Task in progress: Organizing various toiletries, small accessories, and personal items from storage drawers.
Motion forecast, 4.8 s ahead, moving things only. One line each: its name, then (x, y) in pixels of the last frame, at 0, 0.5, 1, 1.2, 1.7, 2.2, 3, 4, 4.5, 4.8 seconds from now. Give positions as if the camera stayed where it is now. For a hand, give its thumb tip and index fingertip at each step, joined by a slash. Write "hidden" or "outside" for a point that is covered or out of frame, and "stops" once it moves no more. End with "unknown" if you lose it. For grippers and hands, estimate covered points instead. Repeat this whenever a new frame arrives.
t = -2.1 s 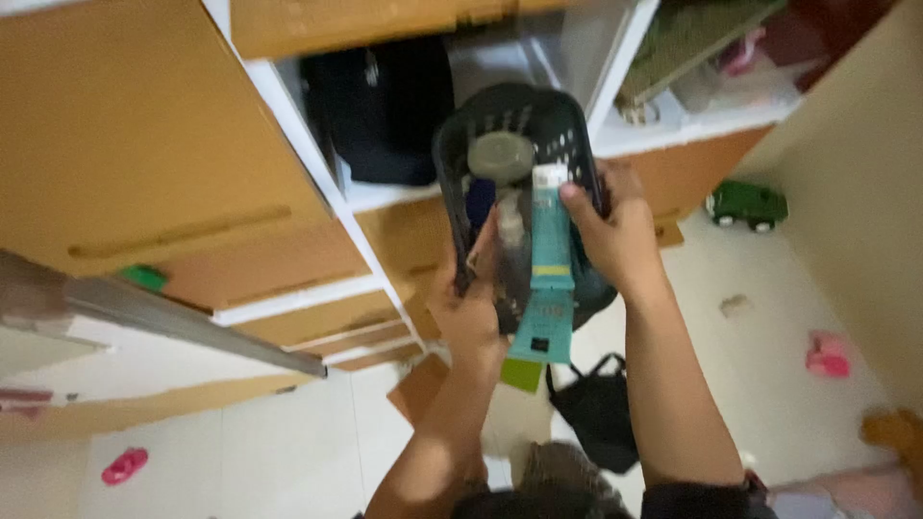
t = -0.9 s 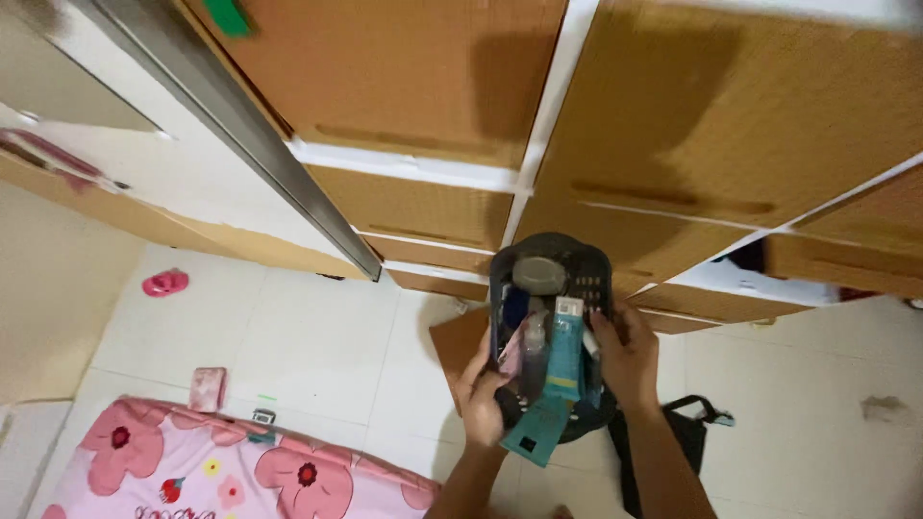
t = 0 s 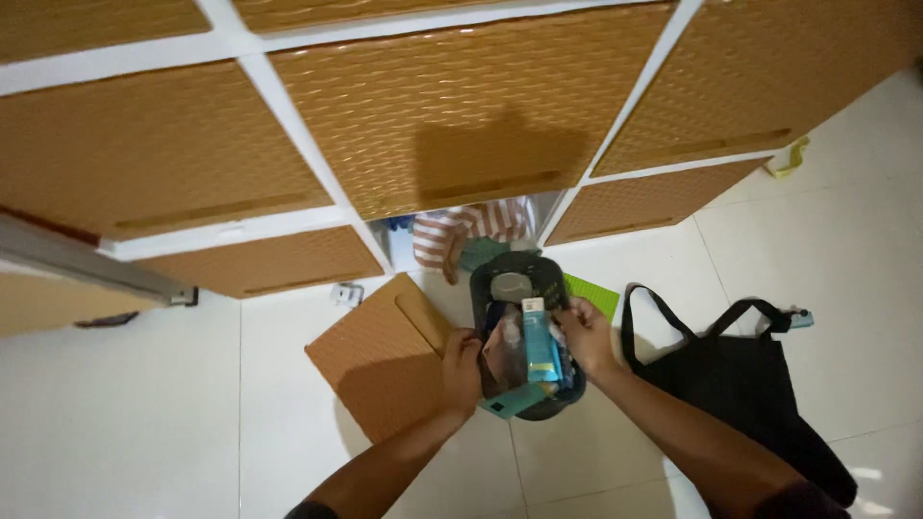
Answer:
dark gray plastic basket: (525, 334) (513, 319) (517, 318) (516, 325) (510, 310) (528, 324) (468, 323) (562, 387) (547, 356) (550, 354)
brown woven door panel: (382, 358) (382, 358) (384, 364) (334, 407) (305, 434) stops
teal sunscreen tube: hidden hidden hidden hidden hidden (467, 383) (467, 383) (467, 383) (468, 366) (452, 343)
flat teal sunscreen package: (516, 399) (514, 380) (511, 380) (509, 384) (485, 384) (414, 421) stops
teal box with white end: (538, 340) (525, 327) (532, 327) (528, 334) (478, 348) (421, 364) stops
pink packet: (499, 350) (496, 340) (493, 331) (492, 337) hidden hidden hidden hidden hidden hidden
left hand: (474, 340)/(477, 335) (485, 314)/(471, 313) (471, 377)/(472, 335) (453, 346)/(433, 351) (487, 314)/(483, 303) (422, 349)/(424, 344) (410, 322)/(438, 322) (561, 438)/(549, 429) (474, 395)/(455, 353) (446, 351)/(436, 347)
right hand: (559, 312)/(558, 313) (545, 300)/(542, 293) (549, 299)/(546, 291) (544, 304)/(542, 295) (490, 310)/(496, 296) (510, 307)/(556, 281) (500, 279)/(510, 290) (579, 343)/(568, 332) (585, 323)/(577, 293) (511, 338)/(498, 313)

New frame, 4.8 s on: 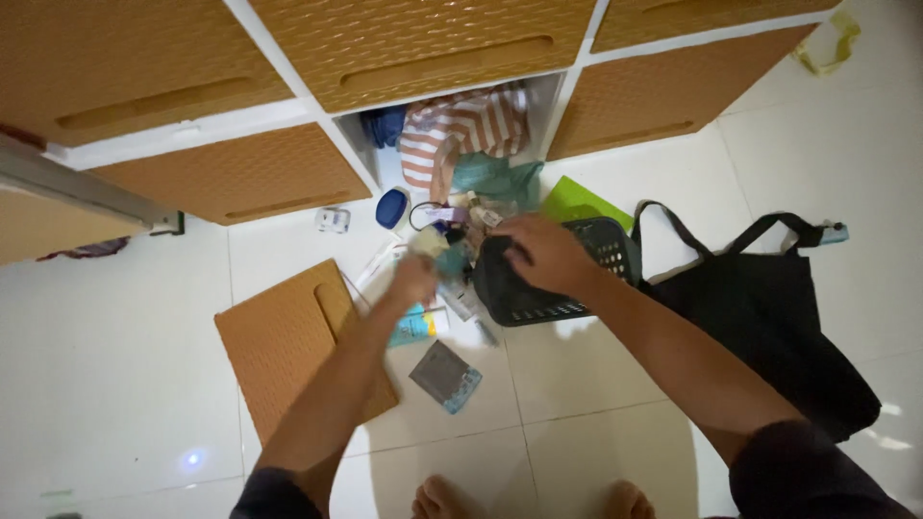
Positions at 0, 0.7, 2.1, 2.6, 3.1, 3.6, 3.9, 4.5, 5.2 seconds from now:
teal sunscreen tube: (450, 264) (596, 223) (603, 230) (624, 227) (579, 228) (580, 227) (574, 230) (599, 214) (599, 214)
flat teal sunscreen package: (417, 327) (380, 329) hidden hidden hidden hidden hidden (594, 222) (594, 222)
teal box with white end: (407, 270) (407, 270) (405, 278) (398, 259) (475, 225) (532, 246) (542, 253) (568, 250) (596, 247)
left hand: (446, 275)/(435, 272) (423, 333)/(434, 296) (406, 266)/(391, 255) (422, 287)/(386, 266) (486, 252)/(464, 225) (535, 285)/(509, 234) (536, 284)/(525, 238) (565, 265)/(560, 266) (545, 275)/(542, 265)
right hand: (512, 251)/(497, 223) (591, 234)/(600, 214) (571, 257)/(565, 247) (581, 246)/(580, 233) (601, 219)/(591, 189) (589, 221)/(581, 198) (582, 233)/(572, 206) (579, 282)/(574, 251) (607, 253)/(614, 236)

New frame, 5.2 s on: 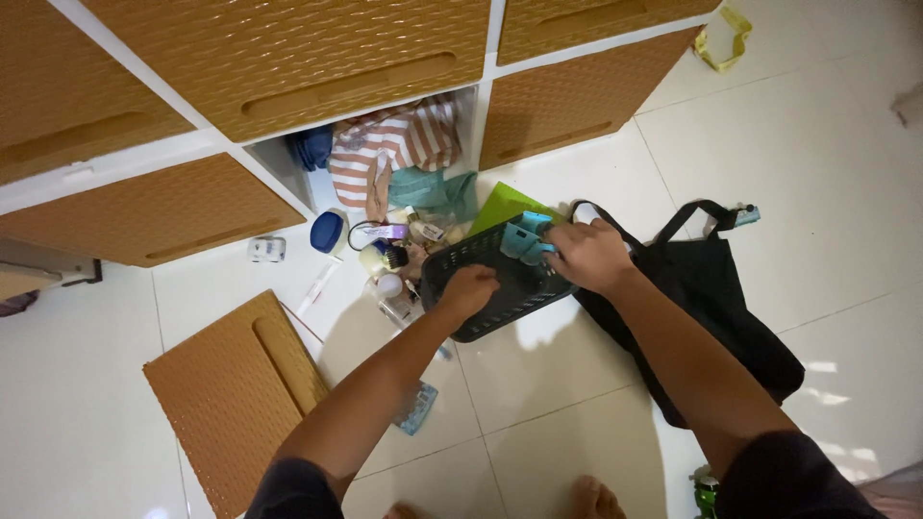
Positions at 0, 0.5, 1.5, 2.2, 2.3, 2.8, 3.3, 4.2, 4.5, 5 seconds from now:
teal box with white end: (538, 254) (537, 253) (557, 244) stops
navy oval container: (327, 231) (327, 231) (327, 231) (327, 231) (327, 231) (327, 231) (327, 231) (334, 216) (324, 204) (457, 263)
cream roll-on with blue cap: (375, 255) (375, 255) (376, 258) (384, 247) (388, 249) (386, 247) (383, 243) (465, 208) (468, 204) (498, 256)
small bottle with round gray cap: (388, 285) (388, 285) hidden (491, 254) (493, 266) hidden hidden hidden hidden hidden
left hand: (497, 284)/(495, 273) (466, 263)/(463, 254) (417, 297)/(391, 266) (397, 253)/(384, 238) (395, 264)/(385, 234) (388, 272)/(380, 243) (404, 262)/(377, 218) (365, 237)/(344, 198) (357, 220)/(335, 178) (483, 292)/(478, 261)
right hand: (550, 258)/(555, 241) (533, 258)/(544, 230) (442, 277)/(434, 262) (502, 263)/(500, 251) (498, 280)/(487, 243) (506, 267)/(500, 260) (490, 265)/(486, 253) (463, 224)/(472, 196) (461, 218)/(477, 186) (496, 268)/(500, 249)

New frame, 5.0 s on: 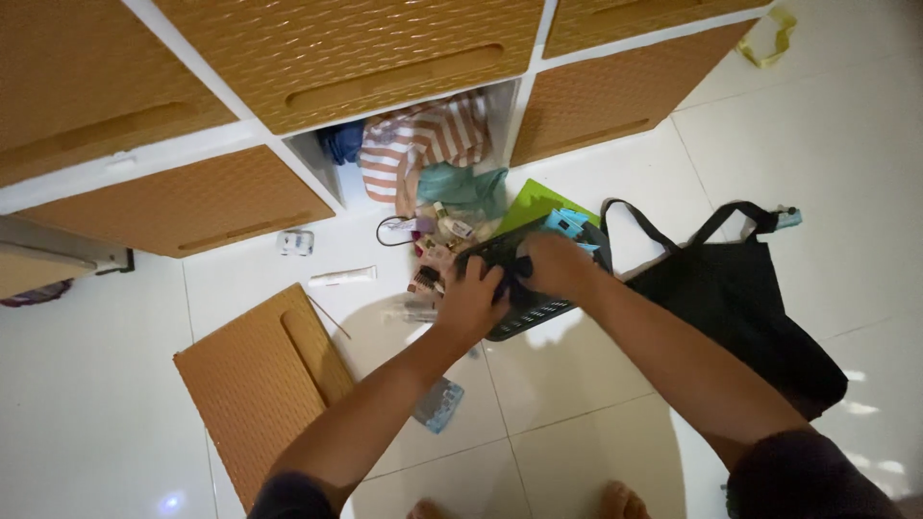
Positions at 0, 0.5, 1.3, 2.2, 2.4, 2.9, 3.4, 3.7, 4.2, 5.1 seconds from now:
navy oval container: (483, 274) (494, 277) (510, 282) (552, 291) (553, 289) (557, 283) (562, 274) stops
cream roll-on with blue cap: (524, 267) (528, 273) (533, 281) (546, 271) (543, 271) (542, 268) stops
small clear bottle with cream cap: (456, 226) (456, 226) (456, 226) (456, 226) (456, 226) (456, 226) (448, 234) (443, 234) (476, 222) hidden
left hand: (505, 303)/(501, 270) (514, 309)/(507, 278) (533, 302)/(515, 279) (545, 305)/(531, 299) (549, 310)/(543, 306) (523, 272)/(529, 264) (441, 248)/(439, 232) (454, 251)/(437, 241) (457, 247)/(450, 246) (462, 267)/(463, 248)
right hand: (520, 279)/(524, 259) (548, 284)/(546, 269) (531, 269)/(537, 273) (567, 286)/(569, 271) (569, 279)/(566, 278) (533, 269)/(537, 266) (465, 233)/(455, 213) (457, 256)/(449, 227) (475, 218)/(479, 204) (495, 262)/(497, 245)

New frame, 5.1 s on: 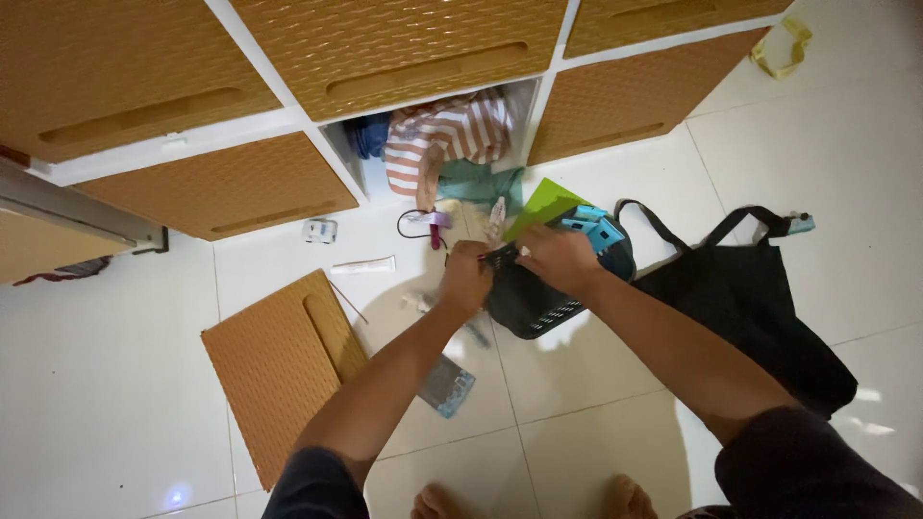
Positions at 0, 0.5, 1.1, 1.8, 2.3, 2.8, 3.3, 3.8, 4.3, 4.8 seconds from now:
clear spray bottle: (448, 314) (448, 314) (442, 300) (503, 272) (506, 267) hidden hidden hidden (509, 263) (509, 263)
slim white tube: (363, 265) (363, 265) (363, 265) (363, 265) (363, 265) (375, 267) (522, 226) (584, 233) hidden hidden
left hand: (484, 265)/(485, 247) (473, 269)/(460, 255) (428, 309)/(450, 288) (476, 296)/(513, 256) (413, 257)/(426, 237) (385, 296)/(386, 265) (521, 244)/(516, 224) (546, 275)/(553, 266) (565, 306)/(581, 286) (580, 297)/(592, 272)
right hand: (519, 261)/(522, 244) (531, 272)/(521, 263) (510, 278)/(506, 269) (517, 239)/(501, 240) (513, 280)/(502, 259) (494, 262)/(492, 239) (527, 214)/(523, 198) (584, 228)/(583, 221) (604, 243)/(601, 241) (611, 243)/(604, 236)

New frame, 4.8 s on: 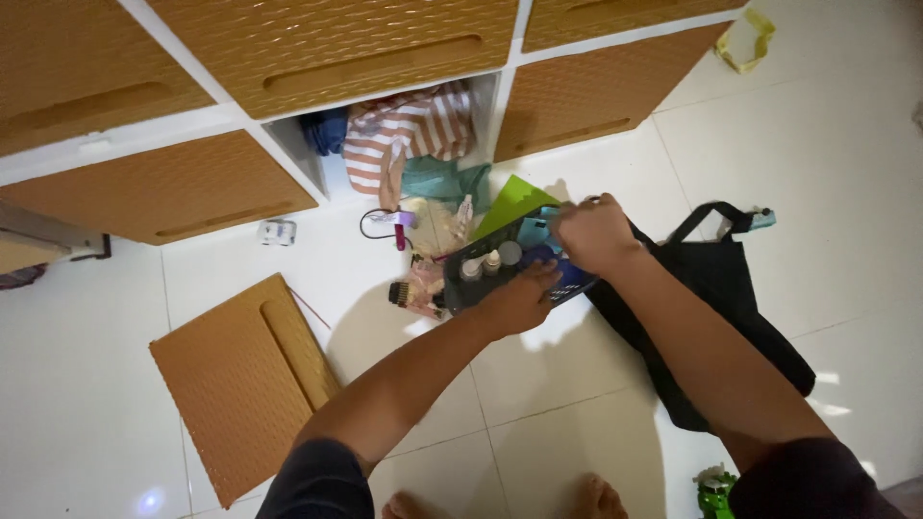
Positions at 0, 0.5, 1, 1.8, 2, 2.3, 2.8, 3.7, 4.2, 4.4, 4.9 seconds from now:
small bottle with lilac cap: (395, 218) (395, 218) (398, 225) (444, 215) (477, 214) (547, 284) (532, 291) (502, 304) stops
small pale printed tube: (463, 216) (463, 216) (472, 230) (442, 180) (466, 169) (517, 272) (486, 308) (482, 300) stops
small dark bottle with orange end: hidden hidden (429, 296) (429, 296) (429, 296) (432, 295) (436, 294) (445, 287) (504, 280) (499, 281) hidden
left hand: (547, 299)/(559, 273) (428, 226)/(433, 206) (415, 269)/(417, 234) (435, 219)/(440, 197) (471, 222)/(481, 204) (428, 242)/(430, 234) (431, 274)/(434, 265) (452, 298)/(444, 271) (493, 310)/(494, 303) (498, 316)/(505, 310) (444, 285)/(447, 271)
right hand: (576, 244)/(570, 237) (489, 212)/(480, 205) (486, 236)/(473, 215) (444, 168)/(431, 180) (470, 186)/(462, 182) (530, 296)/(525, 286) (496, 316)/(503, 311) (459, 289)/(464, 268) (519, 290)/(527, 269) (522, 287)/(518, 276) (506, 285)/(524, 283)

